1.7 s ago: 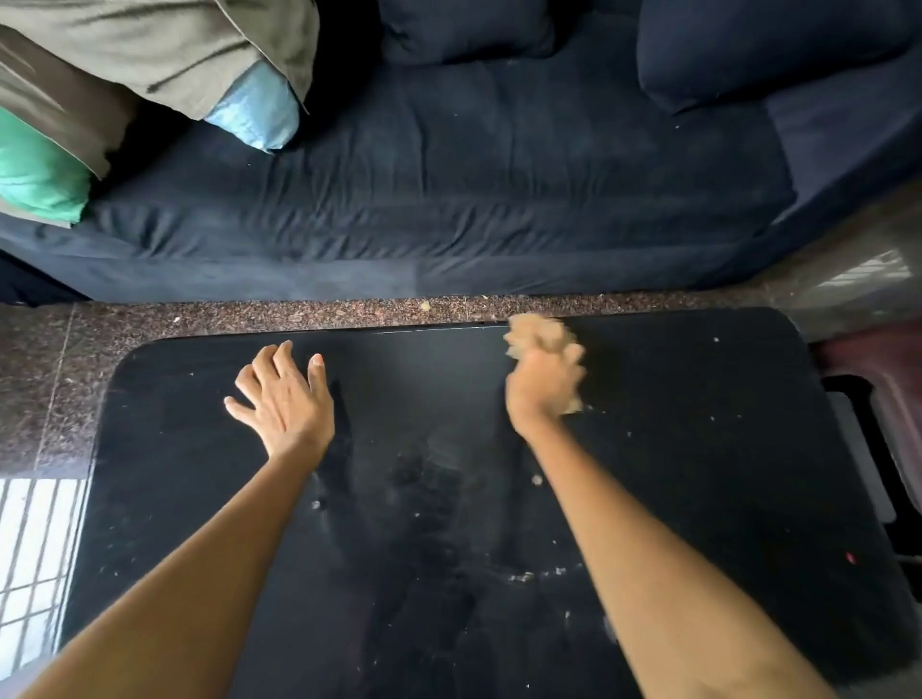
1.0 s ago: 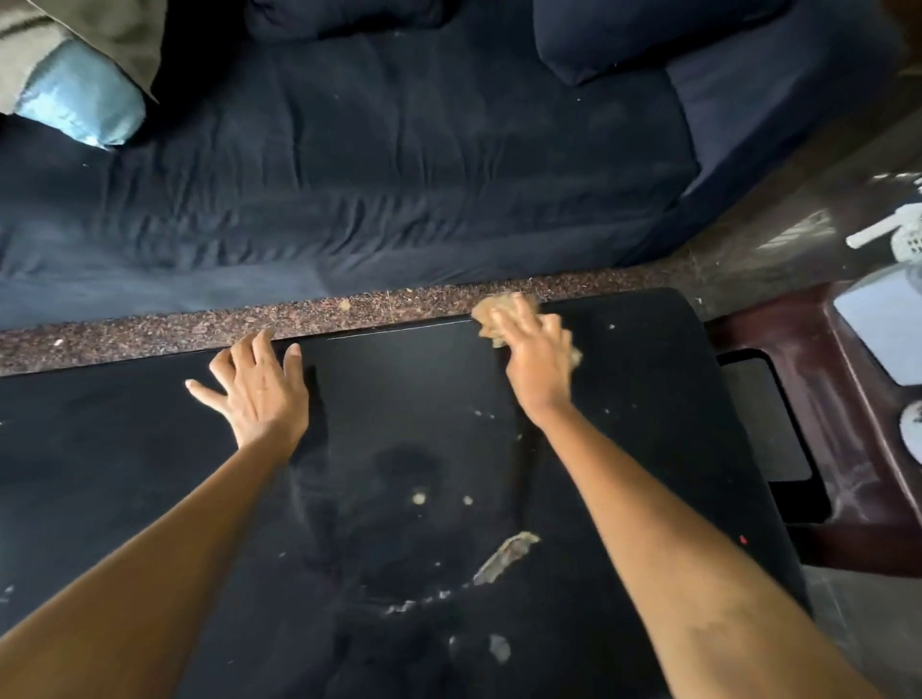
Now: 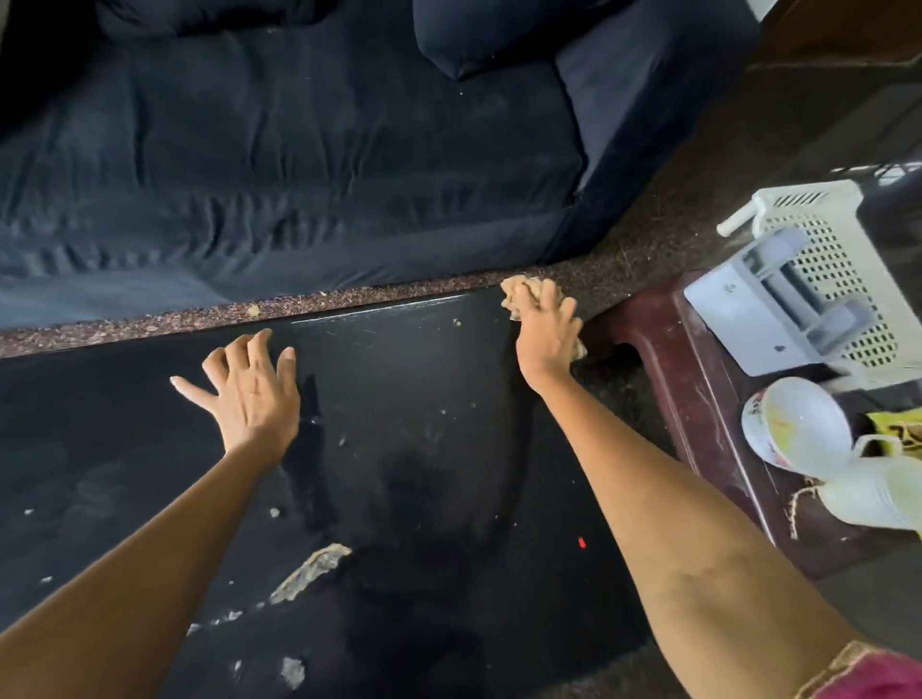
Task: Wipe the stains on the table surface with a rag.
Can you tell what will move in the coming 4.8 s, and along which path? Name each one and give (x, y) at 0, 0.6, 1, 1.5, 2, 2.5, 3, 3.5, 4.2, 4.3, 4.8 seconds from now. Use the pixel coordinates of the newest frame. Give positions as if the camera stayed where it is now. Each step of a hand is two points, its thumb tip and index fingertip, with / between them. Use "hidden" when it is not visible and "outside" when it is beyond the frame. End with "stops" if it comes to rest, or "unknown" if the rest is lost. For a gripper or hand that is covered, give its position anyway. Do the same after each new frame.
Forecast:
brown striped rag: (533, 303) (263, 439) (575, 392) (217, 514) (373, 507) (492, 524) (586, 551) (400, 649) (393, 658) (244, 693) (327, 674)
left hand: (282, 351)/(262, 336) (188, 390)/(175, 373) (255, 384)/(242, 369) (109, 426)/(102, 403) (146, 489)/(141, 463) (228, 531)/(157, 460) (239, 510)/(155, 440) (215, 577)/(157, 524) (45, 676)/(9, 626) outside outside
right hand: (536, 315)/(526, 290) (231, 485)/(209, 434) (572, 425)/(566, 375) (179, 555)/(175, 510) (369, 541)/(348, 504) (476, 558)/(486, 500) (588, 585)/(552, 535) (382, 698)/(373, 636) outside/(369, 634) outside/(219, 671) outside/(314, 664)

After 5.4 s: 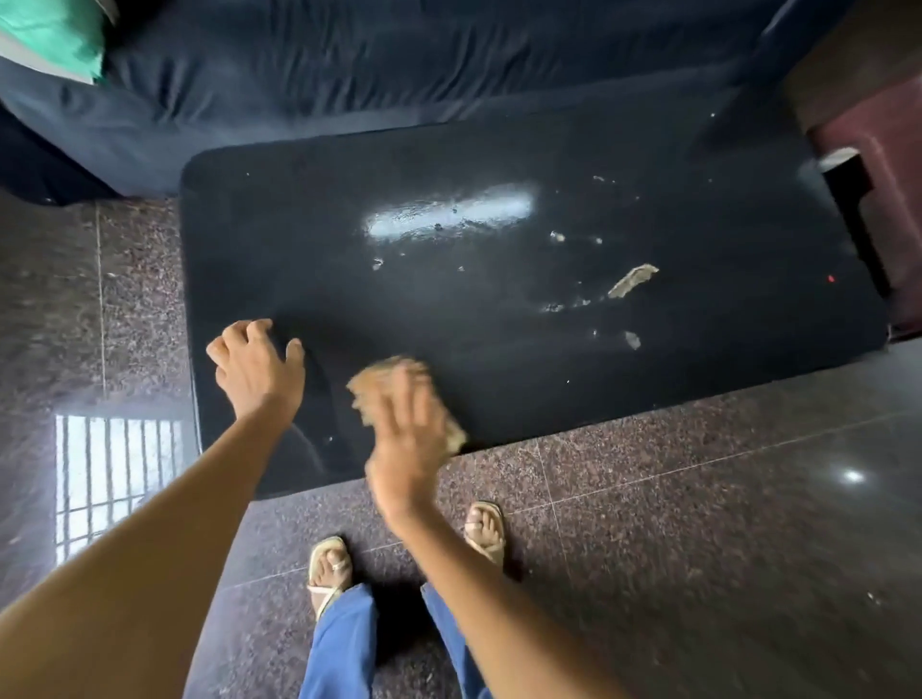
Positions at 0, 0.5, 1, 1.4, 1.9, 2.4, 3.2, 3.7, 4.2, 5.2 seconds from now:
brown striped rag: (398, 395) (501, 383) (266, 456) (301, 438) (238, 430) (196, 310) (219, 147) (312, 311) (231, 438) (457, 374)
left hand: (290, 339)/(264, 325) (200, 352)/(179, 338) (101, 366)/(100, 357) (102, 358)/(108, 352) (63, 334)/(75, 337) (77, 316)/(87, 325) (87, 260)/(106, 280) (110, 305)/(126, 322) (112, 337)/(129, 348) (341, 296)/(321, 289)
right hand: (400, 440)/(379, 390) (506, 416)/(493, 376) (284, 480)/(239, 454) (288, 475)/(279, 421) (250, 439)/(227, 400) (185, 317)/(160, 321) (209, 149)/(207, 146) (315, 333)/(301, 301) (204, 467)/(186, 434) (459, 407)/(434, 373)

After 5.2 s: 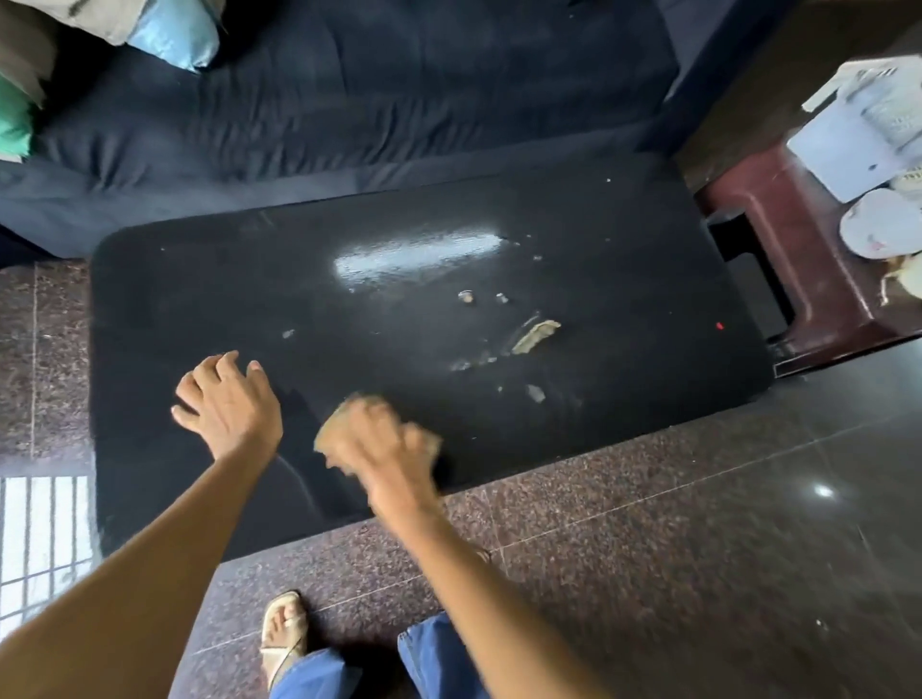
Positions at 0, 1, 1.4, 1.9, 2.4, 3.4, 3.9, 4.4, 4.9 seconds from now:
brown striped rag: (367, 437) (485, 444) (672, 380) (710, 313) (724, 263) (738, 301) (812, 314) (801, 319) outside
left hand: (248, 368)/(233, 360) (391, 323)/(372, 315) (415, 321)/(393, 315) (487, 309)/(464, 303) (474, 304)/(450, 301) (551, 299)/(540, 302) (668, 324)/(665, 315) (667, 309)/(669, 303) (726, 255)/(733, 253)
right hand: (369, 469)/(343, 437) (442, 487)/(415, 454) (628, 419)/(606, 377) (609, 346)/(593, 333) (666, 318)/(655, 268) (687, 310)/(670, 300) (688, 319)/(672, 315) (688, 333)/(667, 336) (755, 277)/(712, 279)

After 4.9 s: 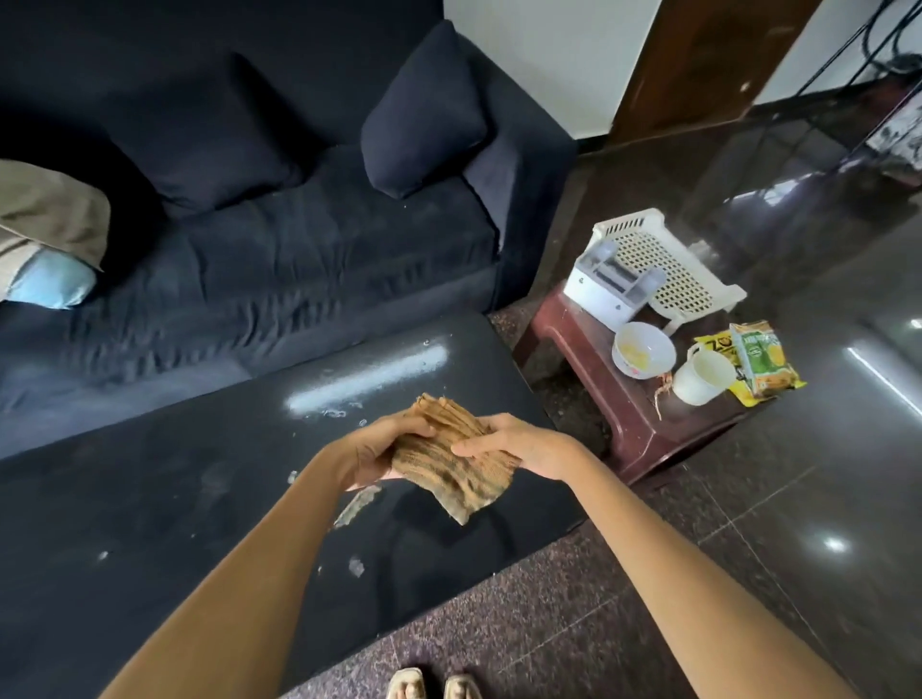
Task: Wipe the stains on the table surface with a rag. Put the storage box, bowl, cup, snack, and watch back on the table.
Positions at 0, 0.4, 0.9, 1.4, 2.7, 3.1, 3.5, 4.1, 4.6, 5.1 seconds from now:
brown striped rag: (452, 458) (540, 352) (673, 216) (645, 248) stops
grey compartment storage box: (612, 285) (612, 285) (612, 285) (614, 279) (360, 401) (142, 506) (37, 508) outside outside outside
left hand: (438, 429)/(448, 424) (533, 307)/(530, 318) (625, 253)/(573, 229) (596, 237)/(577, 243) (302, 401)/(306, 410) (79, 567)/(87, 551) outside outside outside outside
right hand: (450, 450)/(446, 444) (551, 348)/(543, 334) (673, 213)/(683, 208) (665, 275)/(650, 259) (402, 361)/(391, 366) (200, 453)/(182, 457) (102, 460)/(91, 461) (31, 507)/(50, 477) (49, 496)/(65, 493) (25, 470)/(38, 470)

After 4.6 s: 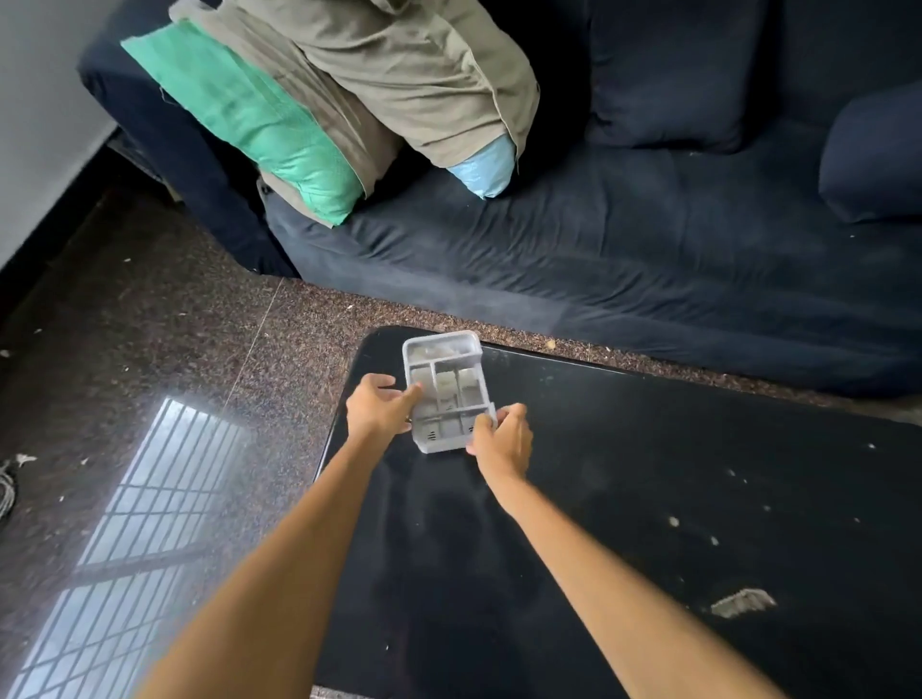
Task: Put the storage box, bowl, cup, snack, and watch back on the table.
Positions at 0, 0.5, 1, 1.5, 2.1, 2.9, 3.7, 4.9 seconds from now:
grey compartment storage box: (447, 391) (435, 410) (427, 374) (423, 376) (387, 363) stops
white bowl: outside outside outside outside outside outside outside (768, 464)
white cup with handle: outside outside outside outside outside outside outside (915, 489)
left hand: (419, 384)/(396, 383) (400, 375)/(414, 378) (369, 391)/(371, 385) (360, 397)/(358, 388) (643, 489)/(653, 449) outside outside (748, 483)/(761, 484)
right hand: (479, 417)/(489, 421) (476, 384)/(483, 389) (473, 390)/(476, 378) (462, 392)/(471, 380) (751, 510)/(737, 503) outside outside (892, 498)/outside

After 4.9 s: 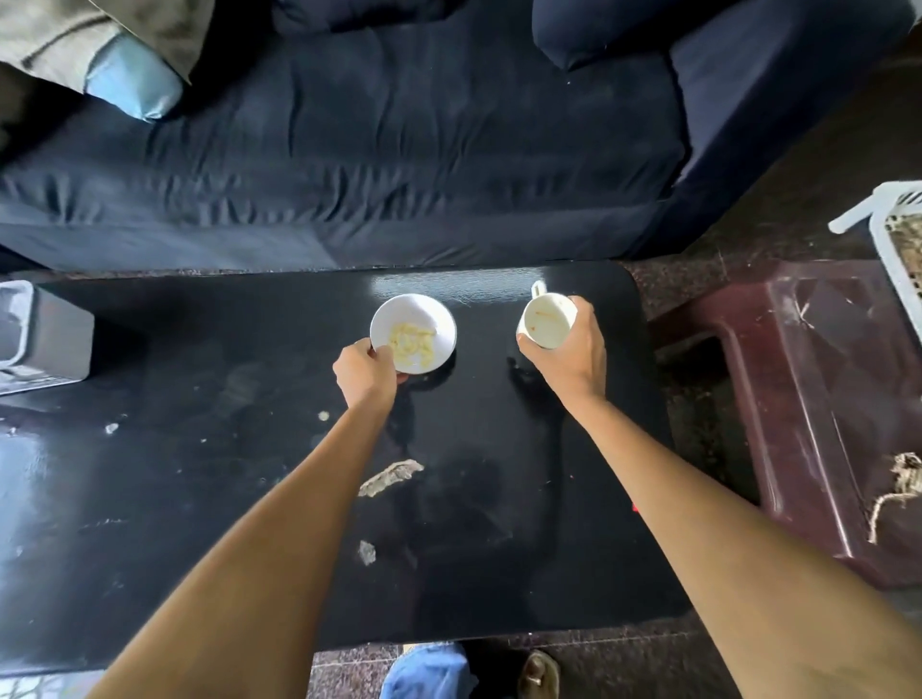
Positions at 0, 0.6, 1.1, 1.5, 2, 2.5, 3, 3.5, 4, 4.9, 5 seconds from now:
white bowl: (413, 333) (426, 326) stops
green and yellow snack packets: outside outside outside outside outside outside outside (676, 415) (223, 520) (116, 484) (122, 488)
left hand: (377, 356)/(391, 355) (390, 351)/(404, 345) (411, 329)/(373, 309) (645, 359)/(617, 322) outside outside outside (727, 435)/(661, 409) (221, 520)/(213, 524) (112, 477)/(101, 483) (114, 482)/(103, 481)
right hand: (518, 334)/(562, 302) (519, 340)/(567, 296) (575, 347)/(619, 316) (827, 416)/(852, 391) outside outside outside (722, 396)/(706, 401) (278, 486)/(274, 481) (179, 484)/(200, 441) (185, 490)/(207, 452)

